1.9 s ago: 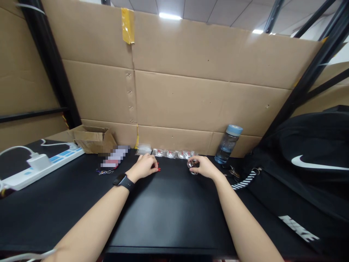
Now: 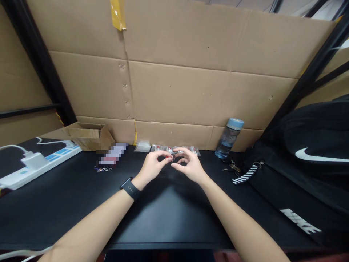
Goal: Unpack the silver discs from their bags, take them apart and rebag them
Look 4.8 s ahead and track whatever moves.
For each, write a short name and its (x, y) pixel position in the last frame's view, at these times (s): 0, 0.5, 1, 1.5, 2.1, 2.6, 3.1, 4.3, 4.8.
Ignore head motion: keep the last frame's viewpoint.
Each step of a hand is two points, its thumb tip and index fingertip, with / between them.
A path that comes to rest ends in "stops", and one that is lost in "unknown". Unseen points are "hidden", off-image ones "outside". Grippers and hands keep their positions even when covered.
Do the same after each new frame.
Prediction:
silver disc: (174, 155) (172, 155) (174, 155) (172, 165) (177, 175) stops
silver disc: hidden hidden hidden hidden (192, 163) (194, 164) (184, 157) (173, 159) (170, 166)
small red plastic piece: (168, 156) (168, 156) (169, 156) (174, 163) (178, 173) stops
small red plastic piece: hidden hidden hidden hidden (157, 165) (161, 160) (168, 158) (171, 158) (170, 163)
left hand: (171, 158)/(171, 158) (170, 157)/(171, 158) (171, 157)/(171, 157) (175, 167)/(176, 162) (157, 165)/(157, 164) (161, 160)/(161, 162) (169, 159)/(169, 160) (171, 160)/(171, 160) (171, 163)/(172, 162)
right hand: (173, 165)/(174, 152) (172, 166)/(173, 152) (176, 157)/(174, 161) (177, 161)/(177, 165) (188, 169)/(187, 166) (195, 169)/(190, 163) (184, 163)/(180, 154) (175, 159)/(173, 163) (175, 164)/(174, 166)

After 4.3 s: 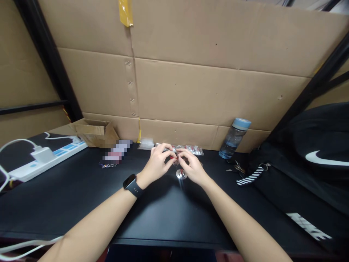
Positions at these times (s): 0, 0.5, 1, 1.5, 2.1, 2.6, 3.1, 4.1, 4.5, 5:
silver disc: (181, 175) (181, 175) (180, 174) (180, 170) (177, 158) (176, 160) (183, 157) (188, 155) (192, 154) (192, 159)
silver disc: (177, 158) (174, 164) (171, 170) (173, 167) (175, 157) (174, 159) (182, 157) (187, 155) (191, 154) (190, 158)
small red plastic piece: (182, 172) (182, 172) (182, 172) (182, 168) (179, 157) (183, 157) (187, 157) (191, 156) (194, 154) (193, 157)
small red plastic piece: (175, 156) (174, 162) (173, 166) (170, 163) (173, 156) (172, 158) (178, 157) (182, 156) (189, 154) hidden
clear plastic bag: hidden hidden hidden hidden hidden hidden (147, 145) (145, 142) (176, 159) (181, 171)
left hand: (175, 158)/(175, 159) (175, 162)/(176, 161) (174, 168)/(173, 168) (171, 164)/(171, 165) (175, 157)/(173, 158) (174, 160)/(173, 160) (146, 152)/(149, 151) (143, 145)/(144, 140) (174, 164)/(174, 166) (180, 188)/(182, 181)
right hand: (179, 158)/(177, 162) (179, 163)/(178, 165) (180, 165)/(179, 166) (182, 168)/(182, 170) (178, 158)/(180, 159) (178, 159)/(176, 153) (181, 162)/(180, 152) (186, 162)/(183, 152) (190, 160)/(188, 150) (191, 167)/(185, 154)

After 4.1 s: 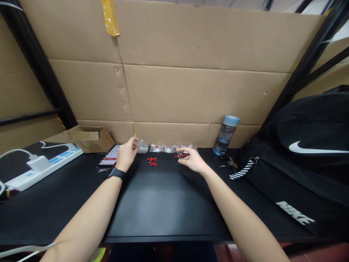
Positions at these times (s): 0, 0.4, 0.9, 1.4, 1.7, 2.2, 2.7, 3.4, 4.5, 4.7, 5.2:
silver disc: (182, 154) (186, 153) (185, 157) (189, 167) (187, 170) (181, 169) (178, 169) (178, 166) hidden hidden hidden
silver disc: (181, 154) (185, 153) (183, 157) (188, 168) (186, 172) (180, 171) (178, 170) hidden hidden hidden hidden
small red plastic piece: (185, 154) (188, 153) (186, 156) (189, 165) (189, 169) hidden hidden hidden hidden hidden hidden
small red plastic piece: (176, 156) (183, 153) hidden hidden hidden hidden hidden hidden hidden hidden hidden
clear plastic bag: (140, 144) (170, 159) (176, 170) (174, 168) (175, 167) (174, 167) (175, 167) (174, 166) (173, 159) (173, 160) (175, 162)
left hand: (138, 147)/(139, 142) (168, 164)/(169, 166) (174, 186)/(177, 179) (173, 193)/(181, 176) (176, 199)/(183, 179) (175, 199)/(183, 180) (177, 193)/(183, 179) (176, 189)/(184, 181) (167, 163)/(168, 158) (166, 162)/(168, 154) (170, 169)/(173, 163)
right hand: (179, 161)/(177, 152) (185, 159)/(181, 149) (184, 165)/(178, 153) (190, 178)/(183, 167) (189, 179)/(184, 169) (186, 174)/(179, 165) (185, 172)/(177, 164) (181, 170)/(178, 161) (180, 163)/(181, 164) (180, 160)/(181, 166) (183, 164)/(175, 158)

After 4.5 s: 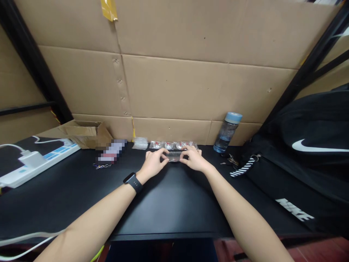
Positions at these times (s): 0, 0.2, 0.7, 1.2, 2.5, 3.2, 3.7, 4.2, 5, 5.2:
clear plastic bag: (174, 156) (173, 157) (175, 159) (176, 159) (172, 154) (171, 143) (178, 145) stops
silver disc: hidden hidden hidden hidden hidden hidden (192, 160) (192, 159) (170, 155) (170, 154)
small red plastic piece: hidden hidden hidden hidden hidden hidden (156, 157) (160, 157) (166, 155) (167, 154)
left hand: (168, 160)/(169, 155) (167, 159)/(168, 151) (170, 166)/(174, 160) (171, 165)/(174, 161) (166, 154)/(166, 148) (148, 151)/(150, 150) (156, 163)/(155, 163) (162, 158)/(161, 157) (168, 154)/(169, 156) (168, 154)/(169, 156)
right hand: (181, 160)/(181, 161) (181, 157)/(182, 163) (184, 161)/(176, 155) (181, 166)/(178, 159) (176, 157)/(177, 161) (176, 143)/(178, 145) (185, 145)/(185, 145) (194, 164)/(189, 157) (170, 162)/(170, 149) (169, 161)/(171, 152)

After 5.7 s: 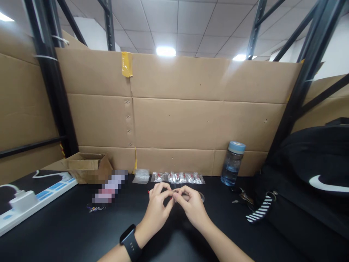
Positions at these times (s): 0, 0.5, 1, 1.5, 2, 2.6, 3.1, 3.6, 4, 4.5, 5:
silver disc: (174, 194) (175, 193) (174, 193) (175, 193) (175, 196) (178, 206) stops
silver disc: hidden hidden hidden hidden hidden hidden (198, 195) (192, 186) (174, 188) (173, 189) (174, 193)
small red plastic piece: (171, 191) (172, 191) (172, 192) (174, 193) (174, 196) (181, 202) (181, 201) (181, 201) hidden hidden hidden
small red plastic piece: hidden hidden hidden hidden hidden (156, 191) (156, 192) (166, 190) (172, 190) (172, 190) hidden
left hand: (173, 196)/(176, 198) (172, 192)/(174, 194) (174, 194)/(175, 197) (172, 192)/(173, 193) (171, 192)/(175, 185) (156, 189)/(159, 188) (154, 197)/(155, 197) (165, 191)/(165, 192) (170, 190)/(171, 190) (171, 191)/(172, 192) (172, 193)/(172, 193)
right hand: (176, 193)/(179, 198) (177, 193)/(175, 195) (177, 194)/(174, 194) (176, 194)/(174, 195) (177, 197)/(176, 199) (183, 201)/(183, 202) (200, 203)/(194, 191) (192, 194)/(188, 182) (177, 199)/(176, 184) (173, 201)/(177, 191) (175, 194)/(176, 196)

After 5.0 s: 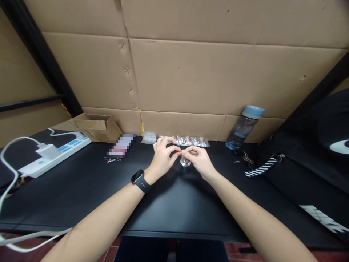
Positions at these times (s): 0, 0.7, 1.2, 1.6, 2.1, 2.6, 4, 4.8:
silver disc: (185, 162) (185, 162) (185, 162) (185, 163) (182, 162) (183, 151) (196, 144) (200, 143)
silver disc: (182, 152) (181, 153) (179, 158) (177, 161) (177, 155) (181, 151) (194, 144) (198, 143)
small red plastic piece: hidden hidden hidden (186, 158) (184, 160) (185, 150) (199, 145) (201, 144)
small red plastic piece: hidden hidden (181, 157) (179, 157) (176, 154) (179, 151) (192, 145) (196, 142)
clear plastic bag: hidden hidden hidden hidden hidden hidden (150, 135) (179, 153)
left hand: (180, 152)/(180, 152) (180, 153)/(180, 153) (182, 162)/(182, 157) (181, 158)/(180, 158) (176, 154)/(176, 156) (180, 152)/(180, 153) (152, 139)/(151, 142) (181, 159)/(182, 160)
right hand: (183, 152)/(184, 154) (183, 155)/(182, 157) (185, 157)/(183, 160) (186, 160)/(184, 154) (186, 159)/(185, 161) (184, 152)/(185, 153) (191, 149)/(190, 139) (195, 147)/(193, 138)

